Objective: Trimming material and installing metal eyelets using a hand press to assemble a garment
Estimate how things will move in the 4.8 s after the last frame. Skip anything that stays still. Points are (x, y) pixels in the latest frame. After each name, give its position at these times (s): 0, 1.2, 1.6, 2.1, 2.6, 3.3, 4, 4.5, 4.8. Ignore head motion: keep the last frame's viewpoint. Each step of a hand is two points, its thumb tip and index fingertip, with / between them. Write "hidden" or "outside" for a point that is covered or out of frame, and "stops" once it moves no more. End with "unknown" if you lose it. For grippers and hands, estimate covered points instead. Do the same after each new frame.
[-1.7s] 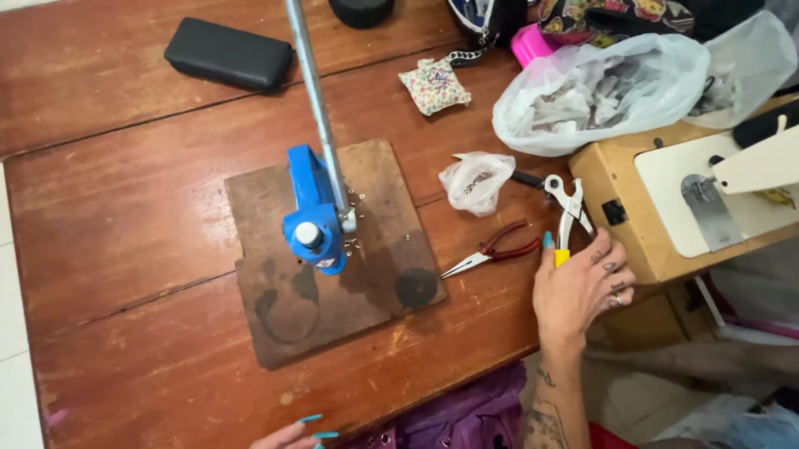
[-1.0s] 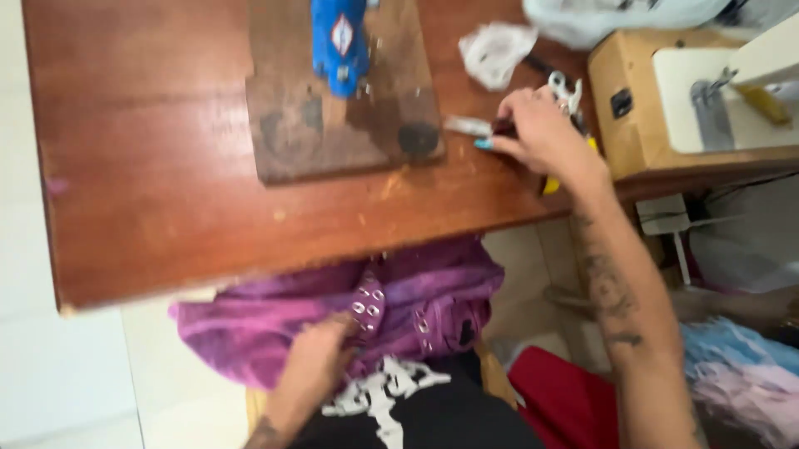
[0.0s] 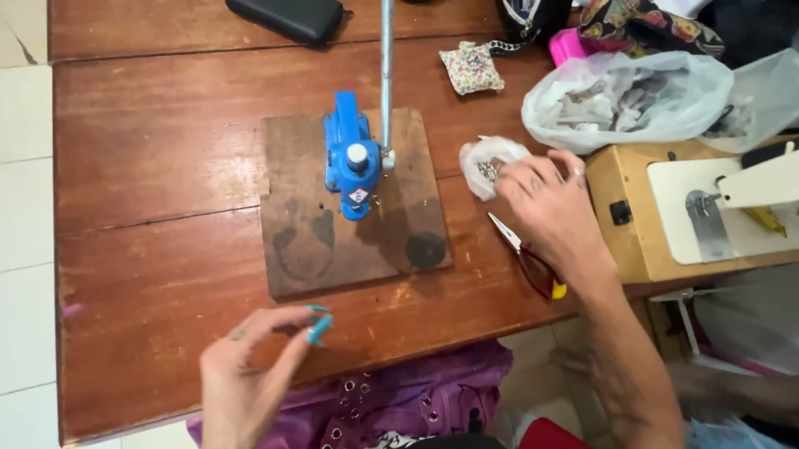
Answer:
small plastic bag of metal rivets: (492, 166) (148, 219) (137, 210) (144, 197) (175, 176) (175, 162) (143, 146) (154, 167) (154, 167)
left hand: (318, 332)/(316, 316) (105, 204)/(96, 203) (39, 215)/(28, 207) (84, 231)/(111, 204) (139, 189)/(172, 171) (141, 174)/(150, 162) (136, 169)/(135, 162) (66, 194)/(38, 199) (80, 295)/(29, 286)
right hand: (519, 187)/(509, 188) (151, 247)/(133, 235) (144, 228)/(142, 216) (135, 226)/(155, 220) (154, 217)/(163, 223) (138, 191)/(137, 171) (151, 126)/(121, 139) (249, 313)/(233, 310) (417, 190)/(407, 181)

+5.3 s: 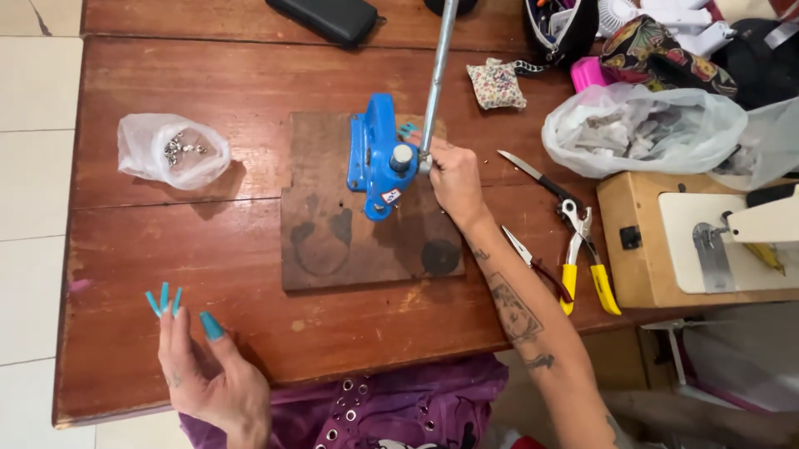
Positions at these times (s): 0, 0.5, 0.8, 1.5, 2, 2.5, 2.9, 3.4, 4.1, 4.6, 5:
red-handled needle-nose pliers: (533, 263) (533, 263) (533, 263) (533, 263) (533, 263) (533, 263) (533, 263) (533, 263) (563, 362) (488, 316) (476, 327)
small silver rivet: hidden hidden hidden hidden hidden hidden hidden hidden hidden (457, 286) (436, 305)
left hand: (207, 322)/(181, 312) (212, 328)/(189, 312) (214, 326)/(191, 308) (230, 311)/(214, 294) (226, 314)/(208, 296) (222, 317)/(204, 301) (134, 374)/(87, 341) (228, 432)/(234, 419) (435, 224)/(442, 228) (453, 269)/(449, 293) (436, 289)/(434, 320)
right hand: (435, 161)/(406, 143) (415, 151)/(404, 127) (442, 134)/(429, 108) (408, 185)/(407, 139) (416, 186)/(417, 144) (451, 143)/(449, 102) (632, 164)/(594, 129) (530, 291)/(574, 272) (570, 363)/(549, 362) (509, 336)/(515, 331) (489, 349)/(502, 351)

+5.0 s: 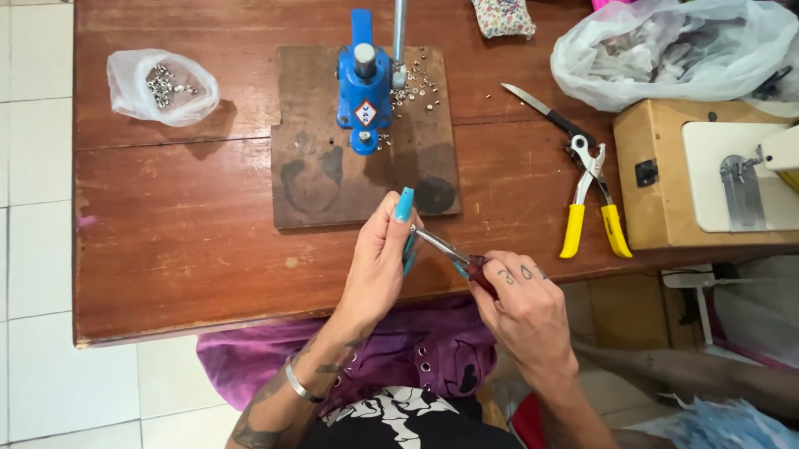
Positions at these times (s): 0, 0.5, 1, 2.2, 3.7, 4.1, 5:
red-handled needle-nose pliers: (467, 263) (471, 274) (488, 353) (588, 378) (530, 323) (446, 259) (480, 326)
purple garment with eyelet straps: (375, 353) (375, 353) (353, 355) (381, 369) (381, 315) (379, 303) (392, 296)
small silver rivet: (413, 228) (423, 236) (471, 337) (634, 380) hidden hidden (441, 308)
left hand: (406, 205)/(406, 238) (379, 221)/(387, 251) (336, 407)/(338, 401) (476, 439)/(481, 412) (323, 259)/(323, 258) (283, 240)/(286, 236) (349, 221)/(342, 227)
right hand: (473, 278)/(486, 279) (465, 282)/(484, 293) (458, 359)/(483, 371) (557, 406)/(556, 406) (483, 312)/(501, 321) (414, 259)/(451, 271) (449, 326)/(461, 329)

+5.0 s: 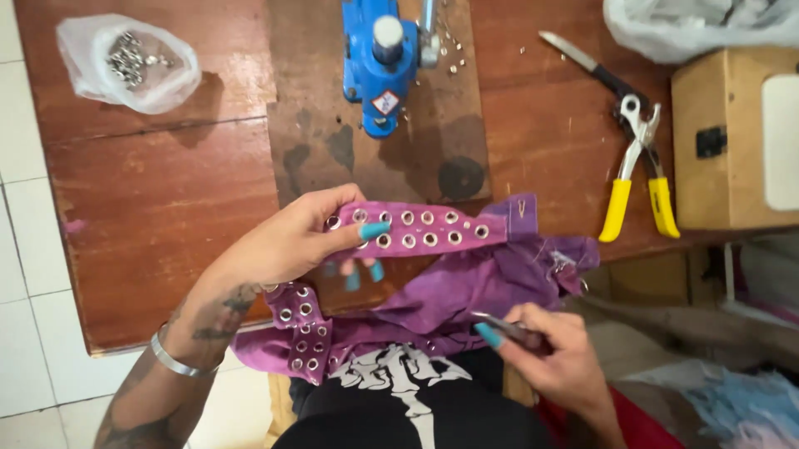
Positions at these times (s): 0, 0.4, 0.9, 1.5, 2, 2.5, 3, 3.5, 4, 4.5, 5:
red-handled needle-nose pliers: (521, 335) (447, 302) (452, 293) (464, 303) (545, 345) (568, 149) (555, 109) stops
purple garment with eyelet straps: (418, 293) (409, 292) (397, 294) (397, 301) (402, 302) (425, 299) (416, 307) (402, 315) (402, 315) (400, 318) (388, 315)
small silver rivet: (477, 314) (402, 267) hidden hidden hidden hidden hidden hidden hidden hidden hidden
left hand: (372, 227)/(364, 235) (369, 226)/(373, 229) (361, 237)/(355, 250) (394, 273)/(388, 269) (386, 281)/(386, 277) (384, 247)/(380, 251) (393, 257)/(382, 257) (390, 271)/(379, 269) (387, 276)/(378, 272) (389, 270)/(381, 268) (389, 268)/(380, 262)
right hand: (486, 335)/(500, 339) (444, 312)/(469, 321) (439, 291)/(457, 304) (450, 301)/(470, 311) (529, 347)/(559, 347) (547, 152)/(568, 168) (462, 76)/(478, 76) (437, 95)/(449, 89) (431, 102)/(451, 95) (446, 107)/(462, 104) (436, 158)/(450, 169)

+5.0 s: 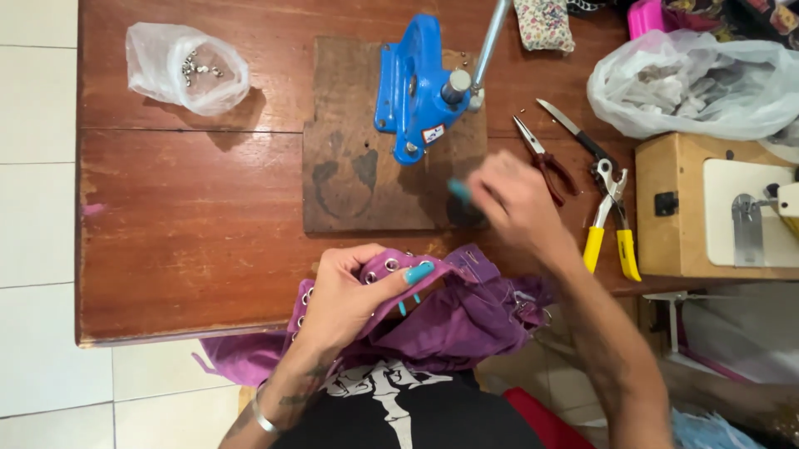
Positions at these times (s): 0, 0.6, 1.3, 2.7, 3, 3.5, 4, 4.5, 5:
purple garment with eyelet straps: (418, 318) (445, 321) (344, 330) (334, 333) (325, 334) (337, 338) (461, 342) (443, 340) (433, 296)
left hand: (422, 275)/(413, 271) (481, 323)/(474, 341) (462, 323)/(439, 343) (456, 328)/(444, 342) (478, 347)/(463, 334) (482, 340)/(459, 351) (463, 347)/(464, 356) (446, 331)/(447, 330) (403, 189)/(390, 193)
right hand: (463, 188)/(472, 199) (486, 306)/(488, 302) (477, 343)/(495, 325) (470, 358)/(491, 338) (481, 348)/(492, 332) (477, 345)/(488, 330) (514, 327)/(501, 312) (545, 291)/(546, 302) (474, 185)/(478, 195)

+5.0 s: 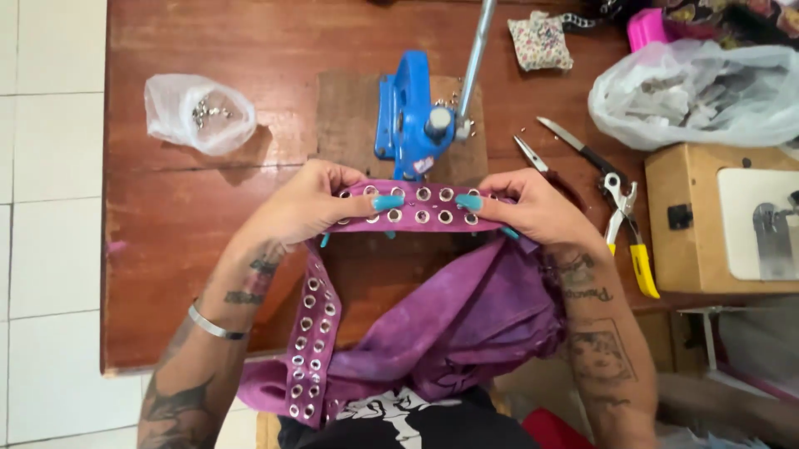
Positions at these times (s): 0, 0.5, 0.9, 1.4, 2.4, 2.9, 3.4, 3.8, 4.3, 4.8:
purple garment with eyelet straps: (424, 312) (418, 287) (410, 286) (418, 290) (412, 303) (396, 306) (415, 310) (415, 303) (429, 314) (439, 316)
metal lever of the blue hand press: (476, 60) (476, 60) (476, 60) (476, 60) (496, 68) (446, 239) (466, 117) (476, 53) stops
left hand: (390, 208)/(378, 212) (385, 159)/(379, 163) (381, 164)/(376, 162) (393, 178)/(388, 135) (409, 183)/(411, 165) (409, 179)/(410, 159) (411, 186)/(412, 154) (372, 179)/(369, 167) (381, 220)/(376, 223) (364, 244)/(347, 234)
right hand: (462, 200)/(467, 209) (456, 168)/(464, 174) (452, 171)/(461, 173) (447, 176)/(457, 175) (688, 30)/(656, 63) (484, 385)/(458, 383) unknown

